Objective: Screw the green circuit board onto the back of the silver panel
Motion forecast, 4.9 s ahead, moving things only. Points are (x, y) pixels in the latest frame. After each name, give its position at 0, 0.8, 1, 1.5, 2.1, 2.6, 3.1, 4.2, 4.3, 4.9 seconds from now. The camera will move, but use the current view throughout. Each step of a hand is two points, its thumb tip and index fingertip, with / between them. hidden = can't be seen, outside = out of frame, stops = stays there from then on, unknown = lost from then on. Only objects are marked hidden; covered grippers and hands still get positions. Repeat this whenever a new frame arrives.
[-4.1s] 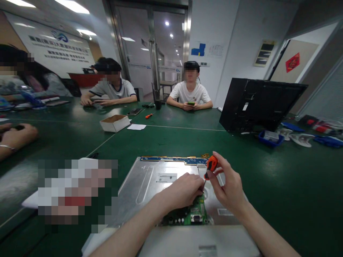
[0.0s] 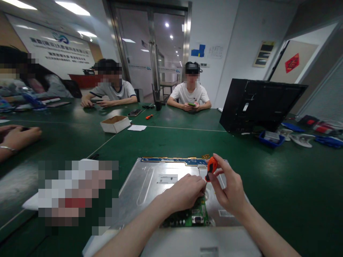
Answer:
orange and black screwdriver: (210, 171) (211, 172) (211, 172) (212, 173) (220, 171) (227, 165) (250, 194) (249, 202) stops
left hand: (201, 194)/(203, 193) (201, 194)/(205, 191) (201, 195)/(204, 191) (201, 194)/(204, 193) (199, 190)/(203, 188) (172, 178)/(175, 177) (173, 177)/(175, 181) (210, 220)/(210, 221) (210, 220)/(210, 221) (204, 223)/(207, 227)
right hand: (213, 175)/(213, 155) (210, 174)/(213, 158) (212, 174)/(214, 156) (209, 174)/(213, 158) (219, 171)/(228, 155) (225, 163)/(232, 147) (249, 190)/(259, 176) (249, 197)/(258, 184) stops

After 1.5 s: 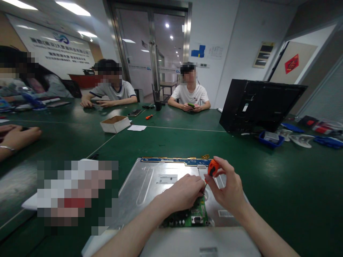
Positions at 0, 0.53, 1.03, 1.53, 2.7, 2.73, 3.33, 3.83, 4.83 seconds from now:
orange and black screwdriver: (211, 173) (219, 171) (227, 165) (250, 194) (249, 202) (249, 202) (247, 203) (246, 204) (224, 184)
left hand: (200, 194)/(204, 193) (199, 190)/(202, 188) (172, 178)/(174, 178) (173, 177)/(174, 181) (210, 220)/(210, 221) (210, 221)/(210, 221) (203, 223)/(207, 227) (206, 221)/(207, 227) (203, 226)/(207, 225)
right hand: (209, 174)/(213, 158) (218, 172)/(227, 155) (224, 163)/(232, 147) (249, 191)/(258, 176) (248, 198)/(257, 184) (248, 198)/(257, 184) (248, 199)/(257, 185) (246, 198)/(255, 184) (221, 182)/(226, 163)

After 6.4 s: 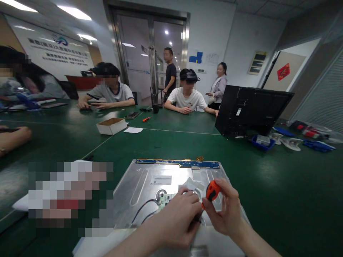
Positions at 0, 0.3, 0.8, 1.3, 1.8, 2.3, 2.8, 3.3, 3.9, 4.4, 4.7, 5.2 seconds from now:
right hand: (208, 199)/(215, 183) (208, 200)/(213, 183) (208, 201)/(213, 185) (208, 200)/(214, 182) (209, 199)/(214, 181) (211, 202)/(212, 182) (209, 203)/(210, 183) (208, 199)/(210, 183) (208, 198)/(210, 182) (208, 197)/(212, 179) (217, 200)/(210, 179) (210, 199)/(211, 181)

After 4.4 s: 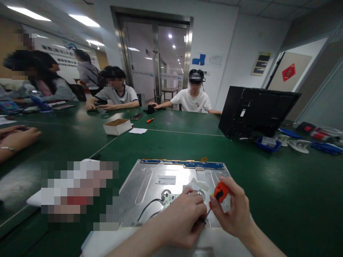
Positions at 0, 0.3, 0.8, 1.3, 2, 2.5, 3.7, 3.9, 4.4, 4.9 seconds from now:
right hand: (214, 197)/(218, 178) (223, 200)/(216, 178) (216, 199)/(217, 180) (219, 200)/(219, 183) (218, 198)/(217, 178) (220, 201)/(217, 181) (213, 199)/(217, 182) (219, 203)/(216, 181) (215, 198)/(217, 183) (219, 203)/(217, 181)

